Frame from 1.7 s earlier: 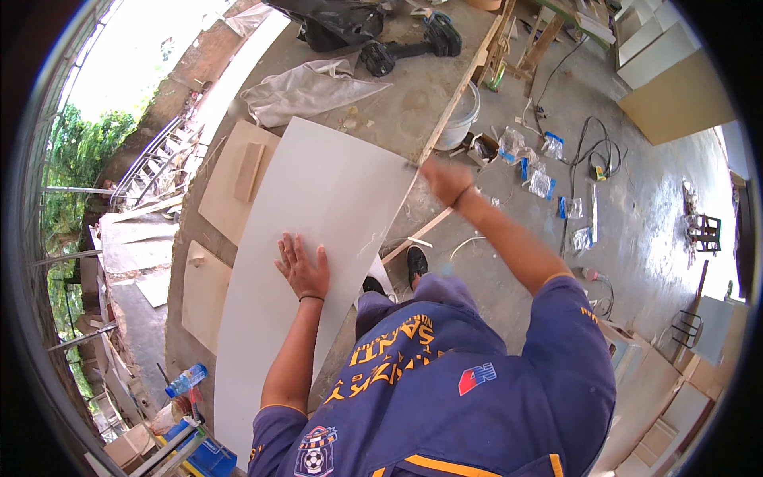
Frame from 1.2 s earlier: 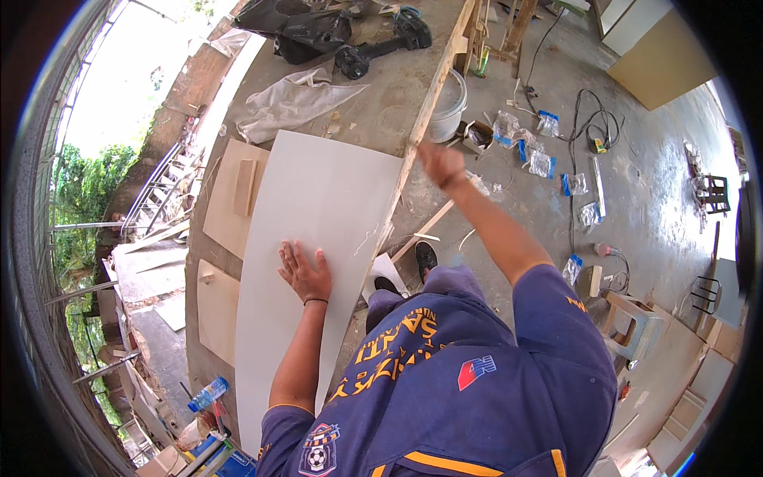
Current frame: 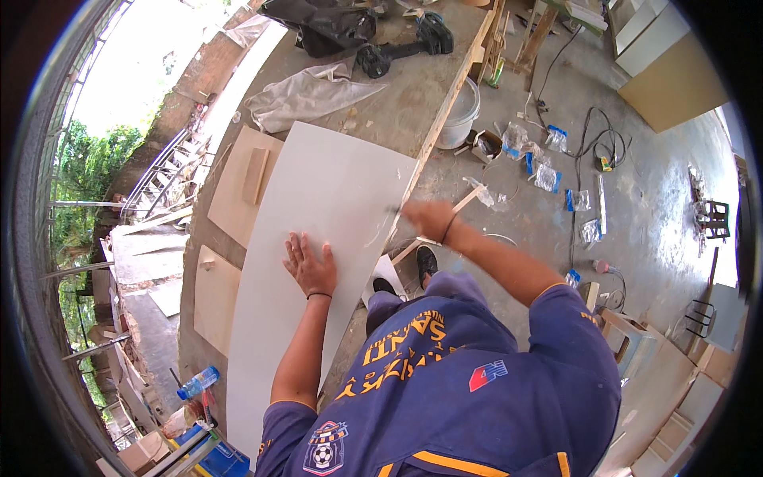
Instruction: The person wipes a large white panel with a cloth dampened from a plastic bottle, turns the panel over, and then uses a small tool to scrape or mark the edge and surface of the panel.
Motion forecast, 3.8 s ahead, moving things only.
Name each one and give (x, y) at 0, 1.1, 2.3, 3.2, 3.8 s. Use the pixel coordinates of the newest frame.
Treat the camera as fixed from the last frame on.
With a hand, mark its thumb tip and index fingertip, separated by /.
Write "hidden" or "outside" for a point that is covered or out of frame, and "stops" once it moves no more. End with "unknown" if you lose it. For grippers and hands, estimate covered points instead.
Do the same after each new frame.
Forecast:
small metal scraper blade: (395, 210) (435, 137) (447, 156) (403, 186) (369, 248)
left hand: (326, 246)/(304, 233) (338, 248)/(319, 229) (359, 340)/(350, 319) (306, 334)/(283, 323) (298, 336)/(282, 323)
right hand: (412, 215)/(406, 213) (446, 143)/(448, 142) (451, 168)/(451, 160) (411, 198)/(399, 185) (381, 257)/(367, 252)

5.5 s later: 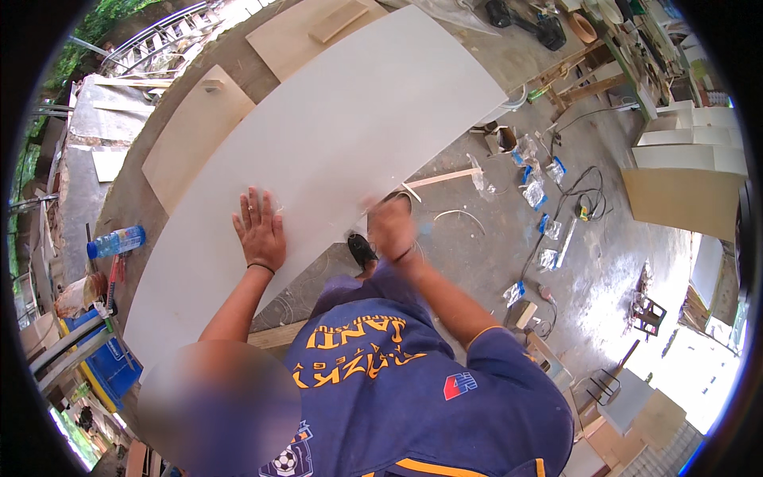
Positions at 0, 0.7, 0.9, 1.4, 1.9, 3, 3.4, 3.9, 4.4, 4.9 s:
small metal scraper blade: (368, 205) (410, 171) (340, 228) (392, 173) (502, 163) (324, 245) (442, 146) (286, 281) (397, 177) (404, 168)
right hand: (380, 219)/(374, 208) (411, 180)/(411, 174) (358, 233)/(348, 222) (386, 191)/(375, 178) (492, 172)/(493, 161) (333, 255)/(319, 242) (444, 169)/(444, 153) (302, 292)/(290, 281) (405, 188)/(394, 177) (415, 183)/(407, 169)

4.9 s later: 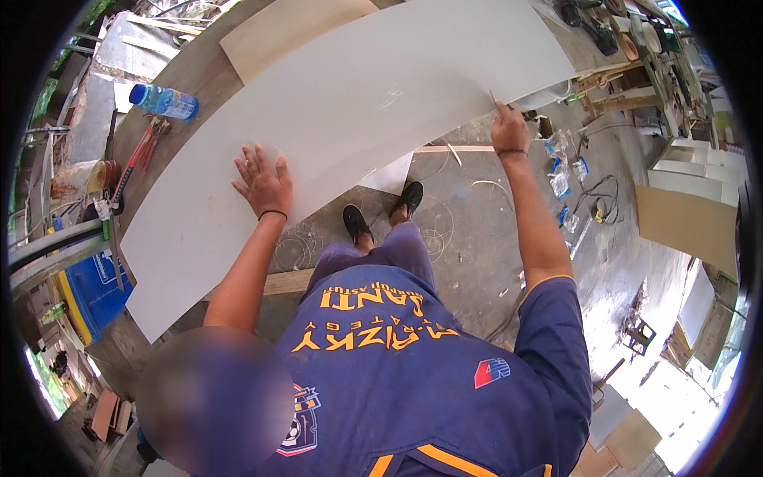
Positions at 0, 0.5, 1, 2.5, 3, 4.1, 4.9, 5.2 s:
small metal scraper blade: (494, 100) (476, 105) (478, 106) (429, 125) (425, 133) (397, 145) (336, 194) (451, 123)
left hand: (280, 159)/(256, 145) (268, 168)/(262, 149) (267, 167)/(262, 150) (345, 200)/(348, 172) (348, 197)/(362, 172) (268, 207)/(256, 181) (255, 188)/(254, 161) (257, 179)/(261, 156)
right hand: (500, 115)/(496, 102) (470, 128)/(464, 109) (474, 126)/(466, 109) (443, 139)/(429, 122) (441, 144)/(431, 136) (409, 163)/(398, 141) (346, 214)/(336, 195) (447, 138)/(449, 123)

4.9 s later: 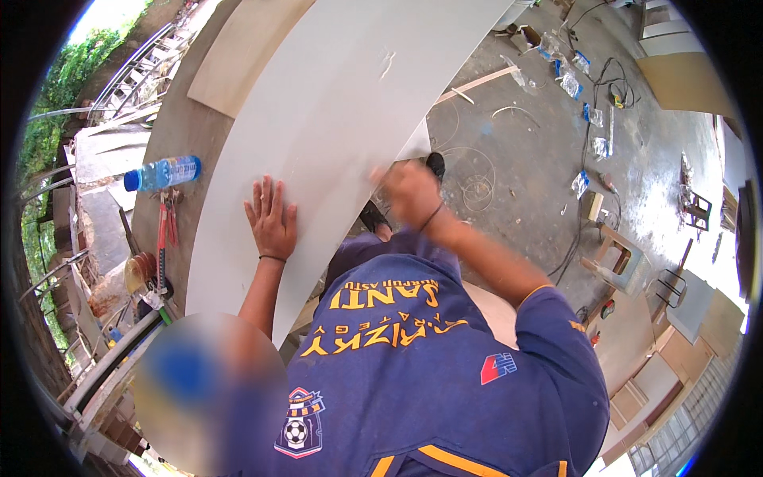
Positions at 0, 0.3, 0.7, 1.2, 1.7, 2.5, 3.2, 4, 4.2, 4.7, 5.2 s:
small metal scraper blade: (377, 176) (456, 63) (401, 132) (365, 184) (345, 221) (352, 206) (348, 214) (431, 92) (505, 20) (393, 137) (367, 184)
left hand: (293, 205)/(280, 180) (291, 196)/(285, 173) (289, 197)/(285, 174) (287, 197)/(283, 175) (289, 195)/(285, 173) (291, 196)/(288, 174) (286, 200)/(284, 178) (351, 212)/(341, 182) (366, 226)/(360, 198) (342, 218)/(332, 193) (333, 213)/(324, 193)
right hand: (395, 192)/(378, 177) (459, 80)/(454, 65) (408, 146)/(392, 133) (379, 198)/(365, 186) (364, 233)/(344, 223) (378, 206)/(357, 194) (372, 216)/(351, 206) (440, 125)/(435, 115) (503, 37)/(503, 30) (412, 145)/(398, 132) (391, 185)/(374, 176)

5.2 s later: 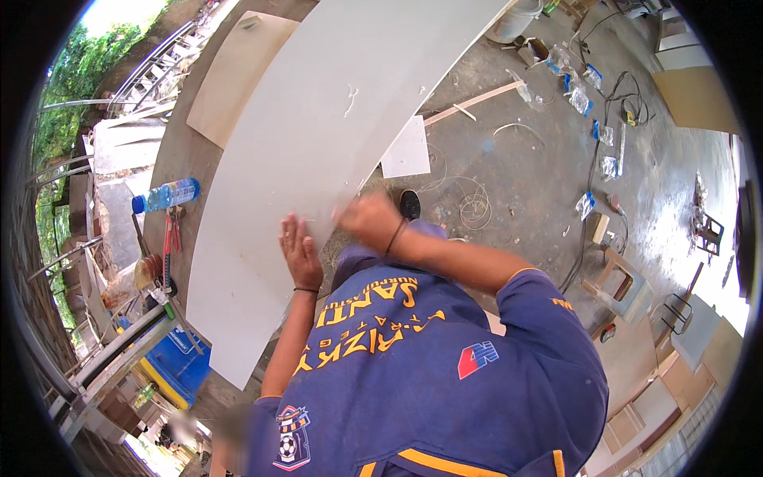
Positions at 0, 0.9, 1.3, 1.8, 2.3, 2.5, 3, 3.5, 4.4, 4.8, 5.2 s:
small metal scraper blade: (337, 215) (373, 169) (318, 251) (332, 226) (336, 222) (289, 304) (295, 300) (284, 315) (294, 296) (315, 259) (321, 240)
left hand: (309, 239)/(302, 220) (292, 259)/(277, 238) (234, 280)/(216, 270) unknown
right hand: (359, 215)/(344, 207) (386, 179)/(371, 167) (333, 258)/(314, 250) (346, 239)/(330, 228) (342, 236)/(324, 228) (310, 299)/(293, 291) (314, 298)/(298, 289) (303, 311)/(287, 304) (306, 299)/(292, 290) (327, 269)/(308, 257) (332, 262)/(319, 249)

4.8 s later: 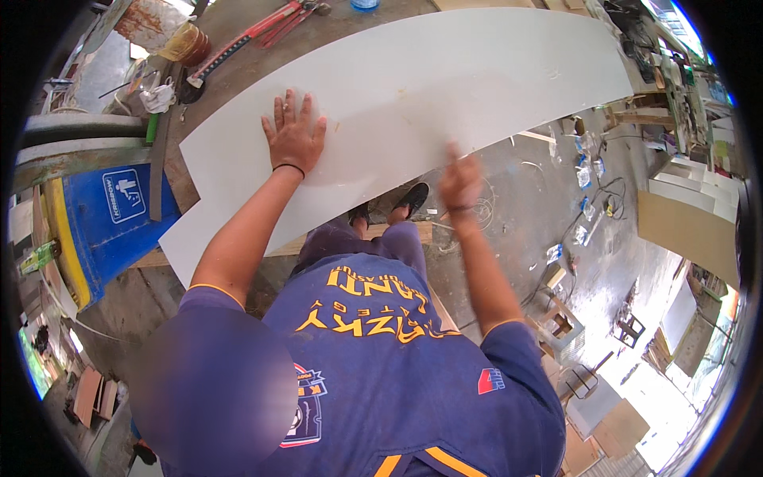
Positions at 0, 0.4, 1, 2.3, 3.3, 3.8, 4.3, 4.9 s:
small metal scraper blade: (452, 150) (476, 136) (397, 173) (453, 141) (463, 136) (500, 121) (561, 101) (541, 108)
right hand: (452, 166)/(450, 143) (464, 162)/(466, 142) (404, 188)/(393, 168) (457, 159)/(450, 139) (473, 152)/(463, 133) (504, 133)/(497, 115) (556, 113)/(559, 99) (536, 122)/(540, 108)

